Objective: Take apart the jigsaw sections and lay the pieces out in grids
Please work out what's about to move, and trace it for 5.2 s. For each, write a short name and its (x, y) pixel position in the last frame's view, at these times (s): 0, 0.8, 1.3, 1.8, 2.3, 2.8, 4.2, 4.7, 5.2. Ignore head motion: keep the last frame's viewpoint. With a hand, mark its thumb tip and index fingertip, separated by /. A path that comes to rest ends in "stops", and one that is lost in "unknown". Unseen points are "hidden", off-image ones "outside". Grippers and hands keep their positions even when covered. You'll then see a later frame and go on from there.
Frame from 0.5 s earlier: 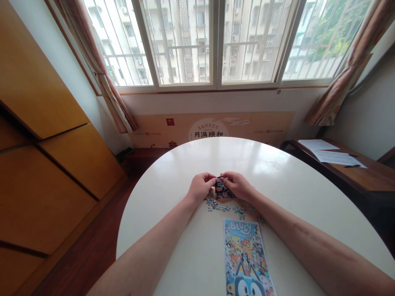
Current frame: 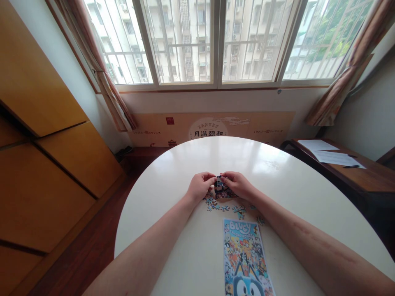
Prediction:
small jigsaw piece: hidden hidden (216, 177) (204, 184) hidden hidden hidden hidden hidden
small jigsaw piece: hidden hidden hidden hidden hidden hidden (214, 181) (214, 178) (205, 192)
left hand: (219, 178)/(217, 180) (218, 178)/(217, 179) (218, 178)/(218, 179) (204, 184)/(204, 187) (215, 182)/(216, 184) (209, 182)/(209, 184) (214, 179)/(213, 182) (213, 178)/(212, 180) (207, 187)/(207, 189)
right hand: (220, 179)/(218, 180) (220, 179)/(219, 181) (217, 183)/(217, 185) (218, 184)/(217, 184) (218, 185)/(216, 185) (218, 188)/(217, 183) (218, 184)/(215, 184) (216, 186)/(216, 187) (216, 188)/(215, 187)

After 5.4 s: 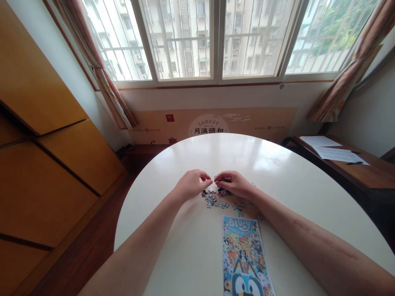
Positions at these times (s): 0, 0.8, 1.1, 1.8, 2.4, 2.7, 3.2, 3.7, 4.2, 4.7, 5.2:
left hand: (212, 181)/(211, 182) (213, 187)/(213, 190) (211, 186)/(212, 184) (207, 174)/(209, 177) (211, 176)/(214, 178) (211, 177)/(214, 183) (216, 179)/(218, 177) (218, 181)/(218, 181) (217, 183)/(219, 181) (217, 181)/(218, 183) (214, 180)/(216, 181)
right hand: (217, 183)/(214, 183) (219, 177)/(215, 178) (218, 177)/(215, 176) (223, 175)/(223, 175) (227, 176)/(223, 175) (223, 179)/(220, 180) (224, 176)/(222, 177) (224, 175)/(223, 177) (225, 175)/(224, 176) (225, 175)/(224, 176) (221, 175)/(221, 176)

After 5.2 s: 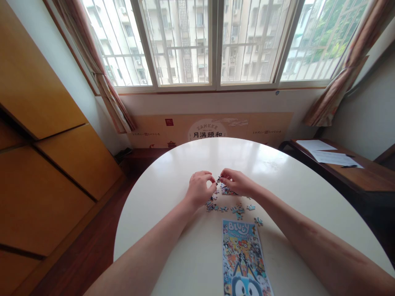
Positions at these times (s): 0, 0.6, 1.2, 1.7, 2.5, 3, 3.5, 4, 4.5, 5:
assembled jigsaw section: (229, 188) (230, 187) (230, 187) (230, 187) (230, 187) (233, 186) (229, 184) (225, 183) (225, 181) (240, 184)
small jigsaw piece: (218, 180) (218, 179) (216, 180) (227, 203) hidden hidden hidden hidden hidden hidden
left hand: (214, 184)/(216, 185) (216, 182)/(217, 183) (214, 180)/(214, 183) (215, 190)/(215, 195) (218, 194)/(216, 178) (221, 188)/(220, 181) (223, 192)/(224, 186) (228, 197)/(226, 188) (224, 193)/(224, 184) (225, 172)/(226, 171)
right hand: (221, 179)/(221, 180) (218, 179)/(218, 182) (217, 183)/(217, 182) (229, 201)/(225, 204) (251, 193)/(251, 188) (235, 180)/(242, 181) (232, 180)/(233, 169) (232, 180)/(235, 183) (230, 177)/(230, 171) (240, 176)/(237, 167)

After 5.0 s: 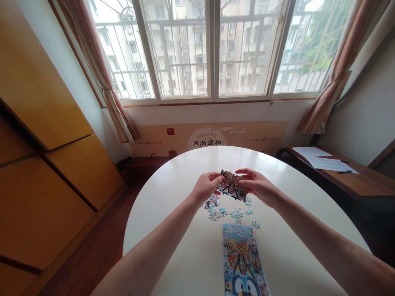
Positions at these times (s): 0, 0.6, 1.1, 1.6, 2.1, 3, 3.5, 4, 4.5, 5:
assembled jigsaw section: (233, 186) (233, 190) (236, 197) (238, 198) stops
left hand: (224, 178)/(225, 177) (227, 185)/(226, 188) (226, 187)/(225, 188) (225, 188)/(226, 186) (225, 189)/(227, 186) (225, 189)/(226, 187) (224, 189)/(226, 186) (227, 190)/(228, 187) stops
right hand: (237, 182)/(235, 173) (232, 188)/(229, 188) (232, 192)/(230, 192) stops

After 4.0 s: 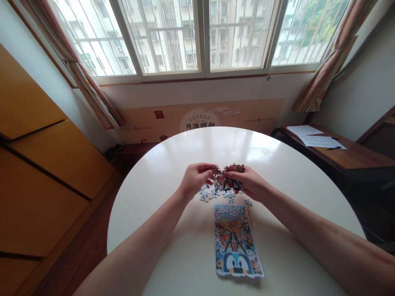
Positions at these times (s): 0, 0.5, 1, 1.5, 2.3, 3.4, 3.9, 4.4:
assembled jigsaw section: (230, 178) (229, 179) (230, 178) (231, 174) (227, 182) (234, 172) (229, 176) (230, 175)
small jigsaw piece: (217, 172) (217, 171) (217, 171) (209, 170) (215, 171) hidden hidden hidden
left hand: (216, 171)/(218, 167) (217, 170)/(217, 168) (218, 169)/(217, 167) (210, 169)/(212, 169) (214, 171)/(216, 171) (208, 169)/(211, 169) (218, 175)/(221, 175) (220, 174)/(220, 176)
right hand: (223, 174)/(223, 176) (224, 175)/(221, 175) (224, 175)/(222, 175) (227, 171)/(224, 172) (224, 177)/(220, 178) (230, 169)/(228, 169) (226, 171)/(223, 172) (224, 174)/(223, 173)

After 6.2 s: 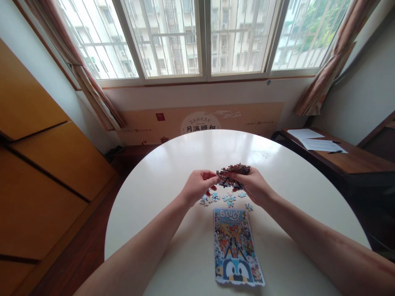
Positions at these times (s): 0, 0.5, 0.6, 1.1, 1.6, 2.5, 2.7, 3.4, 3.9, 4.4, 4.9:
assembled jigsaw section: (231, 177) (231, 176) (230, 175) (230, 175) (229, 175) (219, 175) (210, 170) stops
small jigsaw cluster: hidden hidden hidden hidden hidden (245, 166) (251, 176) (245, 181) hidden hidden hidden
left hand: (220, 179)/(220, 181) (219, 179)/(219, 178) (218, 179)/(219, 177) (217, 179)/(218, 179) (216, 178)/(217, 175) (211, 172)/(210, 170) (209, 170)/(208, 168) (208, 169)/(206, 166) stops
right hand: (227, 174)/(225, 173) (227, 172)/(225, 171) (227, 172)/(225, 171) (227, 172)/(226, 170) (227, 171)/(226, 171) (240, 170)/(242, 176) (246, 180)/(253, 186) (239, 188)/(238, 187) (237, 183)/(236, 186) (230, 179)/(229, 181) (220, 189)/(221, 190)

